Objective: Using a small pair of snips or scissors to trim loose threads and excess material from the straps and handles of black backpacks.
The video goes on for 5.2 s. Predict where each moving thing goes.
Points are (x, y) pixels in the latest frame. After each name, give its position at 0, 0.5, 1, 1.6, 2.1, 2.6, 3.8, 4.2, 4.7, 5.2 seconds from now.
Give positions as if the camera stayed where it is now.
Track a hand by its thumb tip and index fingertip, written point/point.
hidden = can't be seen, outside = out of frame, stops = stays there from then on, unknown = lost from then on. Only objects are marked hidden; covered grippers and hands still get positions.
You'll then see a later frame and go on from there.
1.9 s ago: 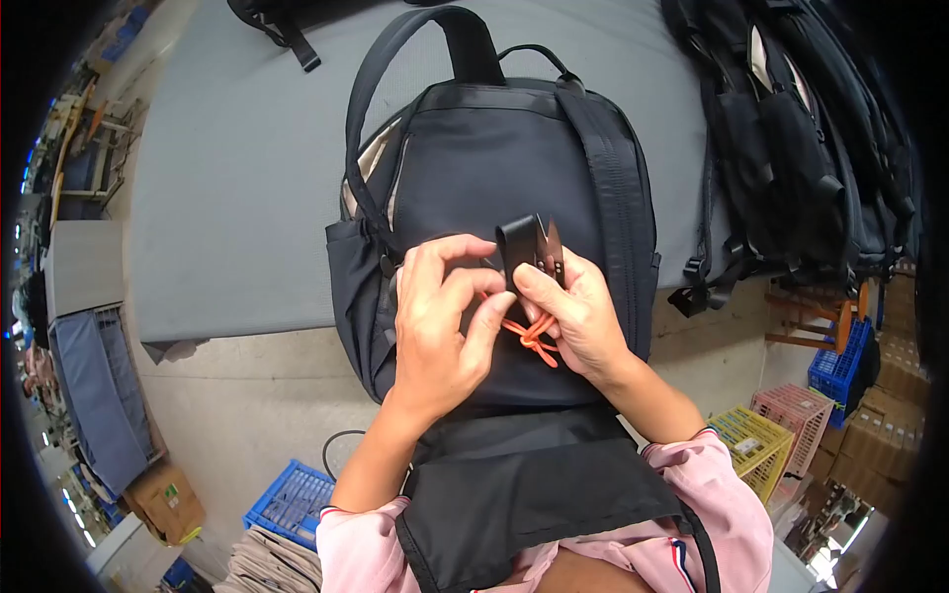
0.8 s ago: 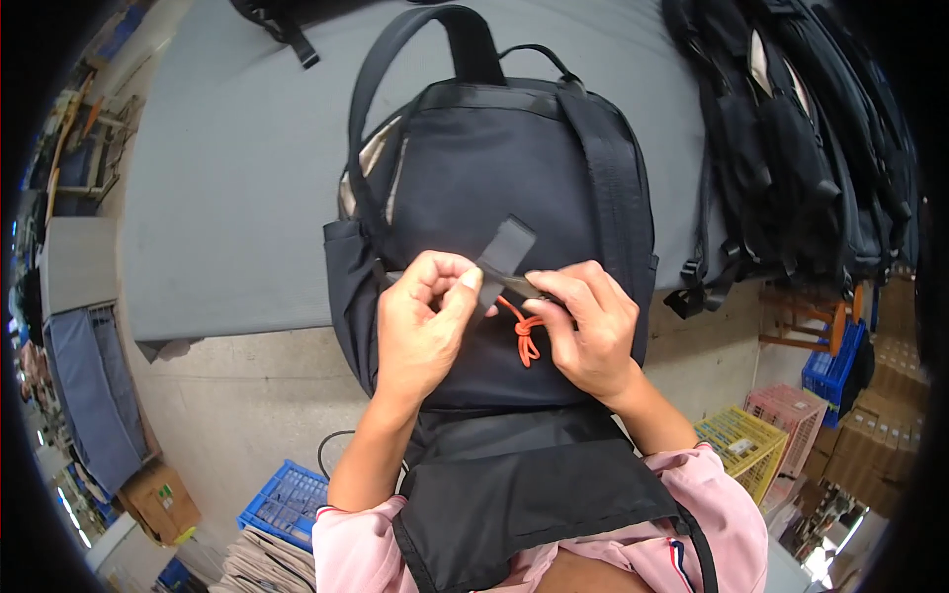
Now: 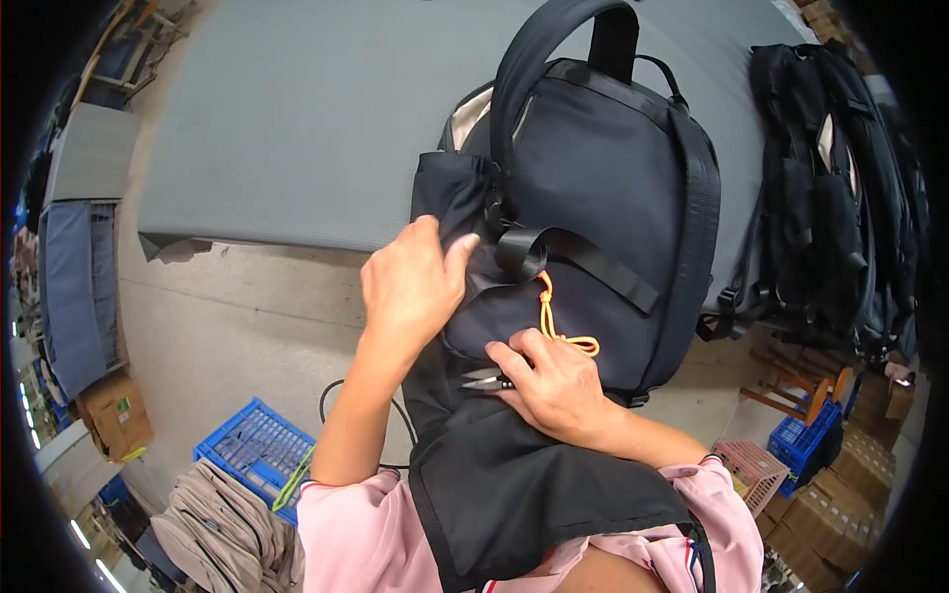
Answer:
black backpack: (572, 230) (652, 179) (624, 141) (616, 158) (623, 162) (620, 163) (650, 184) (624, 169) (621, 203) (609, 214)
thread snips with orange cord: (495, 381) (694, 345) (702, 279) (625, 226) (593, 223) (583, 217) (727, 298) (723, 266) (693, 288) (696, 298)
left hand: (462, 243)/(429, 247) (524, 195)/(564, 193) (555, 208)/(576, 209) (534, 242)/(544, 241) (556, 281)/(574, 282) (545, 278)/(567, 280) (454, 325)/(478, 311) (705, 201)/(704, 164) (691, 232)/(673, 219) (689, 236)/(670, 238)
right hand: (511, 385)/(492, 347) (682, 303)/(681, 276) (671, 275)/(678, 229) (601, 230)/(598, 219) (587, 234)/(583, 225) (583, 232)/(581, 226) (711, 269)/(707, 256) (708, 244)/(712, 243) (667, 272)/(676, 264) (687, 306)/(708, 280)

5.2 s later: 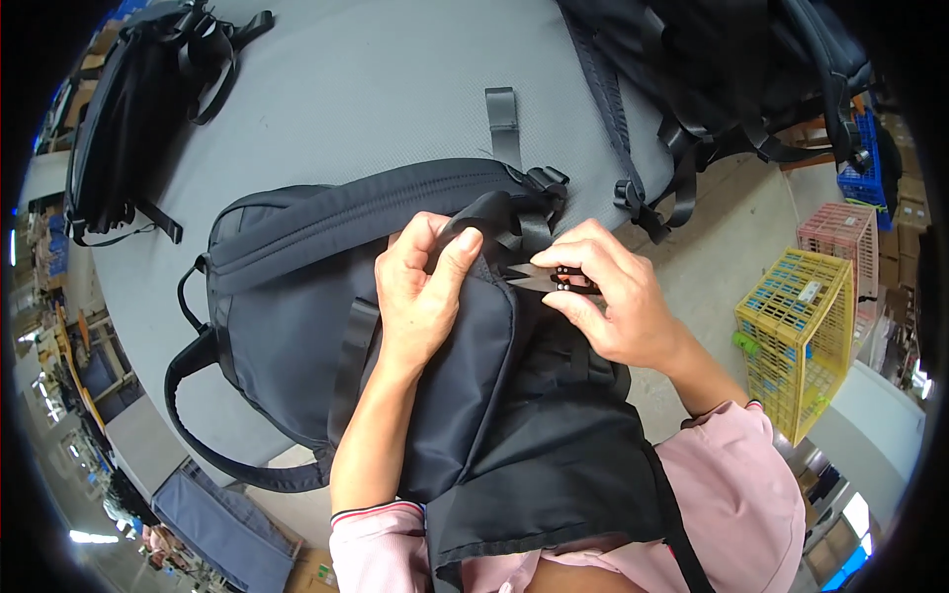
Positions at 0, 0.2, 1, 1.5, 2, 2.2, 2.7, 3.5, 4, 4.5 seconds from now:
black backpack: (371, 319) (372, 321) (370, 320) (364, 324) (361, 326) (363, 329) (370, 340) (334, 367) (322, 384) (335, 369)
thread snips with orange cord: (552, 279) (548, 276) (540, 275) (540, 285) (527, 293) (537, 281) (543, 217) (437, 278) (429, 343) (386, 280)
left hand: (474, 231)/(463, 248) (480, 231)/(465, 246) (474, 236)/(463, 243) (418, 301)/(405, 259) (421, 310)/(398, 268) (438, 322)/(417, 288) (434, 333)/(409, 348) (424, 326)/(390, 286) (359, 348)/(351, 299) (414, 353)/(381, 352)
right hand: (553, 291)/(547, 248) (556, 287)/(544, 258) (555, 282)/(539, 260) (555, 293)/(536, 272) (545, 296)/(536, 279) (540, 302)/(518, 279) (506, 248)/(506, 211) (390, 308)/(382, 279) (402, 333)/(316, 316) (371, 320)/(347, 324)

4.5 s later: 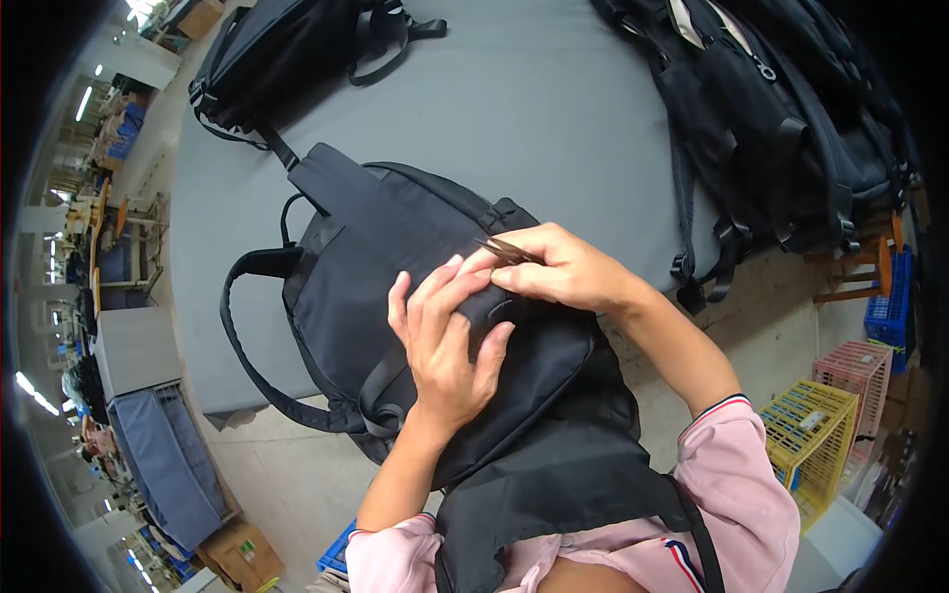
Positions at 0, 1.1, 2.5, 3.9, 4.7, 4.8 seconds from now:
thread snips with orange cord: (515, 254) (583, 298) (525, 221) (543, 283) stops
left hand: (506, 320)/(481, 311) (528, 326)/(502, 284) (462, 308)/(505, 294) (522, 324)/(506, 296) stops
right hand: (494, 277)/(465, 278) (539, 312)/(545, 302) (494, 236)/(480, 246) (559, 292)/(544, 268) (558, 287)/(543, 265) (556, 285)/(541, 263)

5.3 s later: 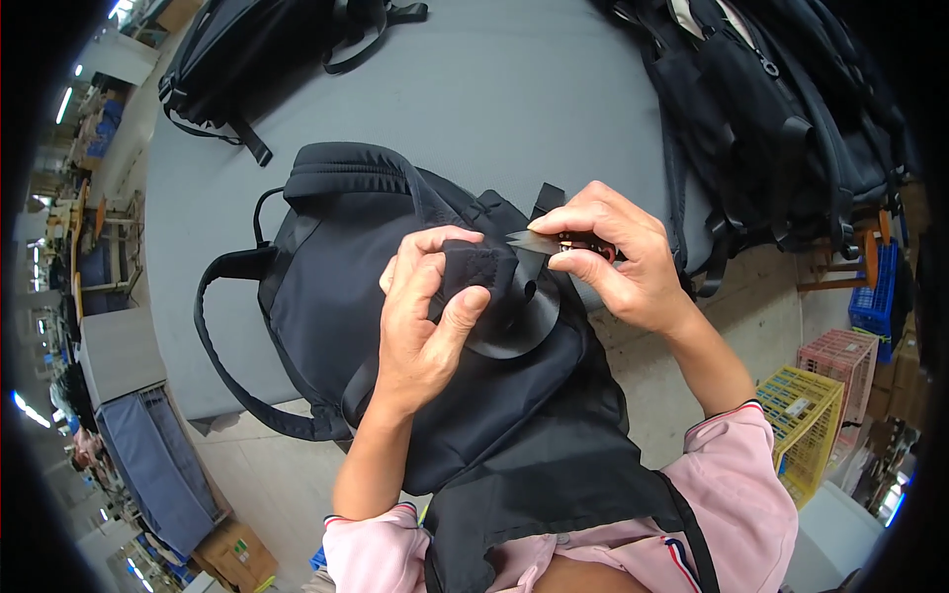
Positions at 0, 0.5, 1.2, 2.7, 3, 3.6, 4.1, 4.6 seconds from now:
black backpack: (421, 320) (422, 326) (432, 311) (442, 299) (441, 300) (447, 298) stops
thread snips with orange cord: (558, 243) (602, 260) (618, 216) (620, 212) (605, 208) (639, 177) (614, 172) (615, 209)
left hand: (493, 290)/(476, 268) (455, 204)/(438, 192) (441, 168)/(419, 143) (579, 203)/(581, 199) (576, 206)/(575, 192) (595, 254)/(572, 198) (578, 199)/(596, 213) (567, 201)/(587, 213)
right hand: (555, 253)/(544, 228) (574, 269)/(570, 230) (595, 219)/(591, 205) (610, 214)/(619, 199) (601, 218)/(606, 202) (612, 174)/(624, 188) (598, 174)/(610, 172) (610, 214)/(622, 197)

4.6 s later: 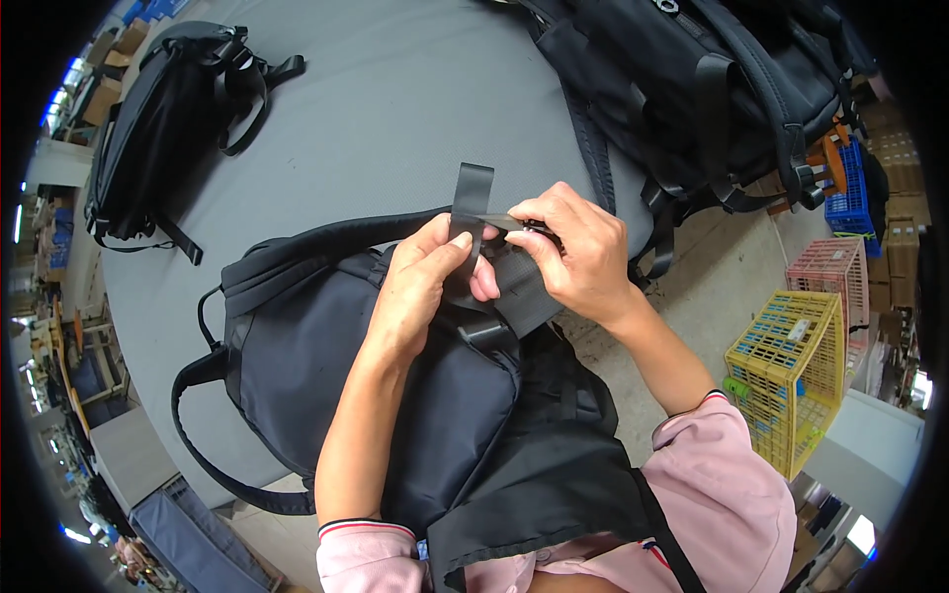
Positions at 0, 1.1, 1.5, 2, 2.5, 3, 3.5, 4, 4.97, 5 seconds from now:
thread snips with orange cord: (520, 225) (521, 231) (522, 234) (586, 328) (521, 380) (549, 335) (551, 338) (537, 345) stops
left hand: (465, 235)/(492, 239) (467, 243)/(490, 249) (461, 240)/(486, 241) (430, 321)/(416, 308) (483, 324)/(472, 317) (480, 311)/(473, 314) (484, 313)/(475, 314) stops
right hand: (518, 232)/(523, 211) (529, 238)/(524, 218) (523, 240)/(524, 220) (546, 347)/(566, 335) (485, 399)/(516, 373) (511, 340)/(509, 331) (530, 367)/(526, 351) (538, 357)/(532, 332) (542, 350)/(533, 329) (542, 347)/(534, 326)

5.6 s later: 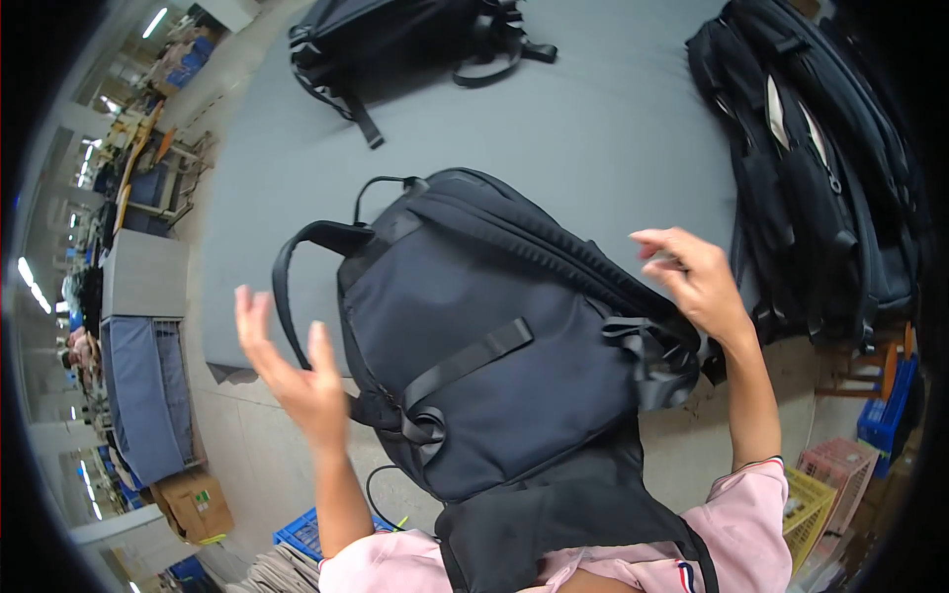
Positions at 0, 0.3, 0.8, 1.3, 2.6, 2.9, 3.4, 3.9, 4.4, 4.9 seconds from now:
black backpack: (497, 334) (462, 345) (466, 343) (484, 343) (452, 116) hidden (868, 180) (857, 184) (867, 184) (867, 184)
thread snips with orange cord: (667, 262) (655, 227) (641, 277) (625, 362) hidden hidden (899, 314) (901, 335) (835, 460) (621, 322)
left hand: (313, 321)/(263, 291) (272, 351)/(254, 300) (364, 375)/(374, 331) (390, 379)/(368, 326) (234, 254)/(208, 185) unknown
right hand: (647, 264)/(640, 239) (612, 266)/(615, 247) (612, 325)/(613, 306) (608, 380)/(629, 362) (648, 35)/outside unknown

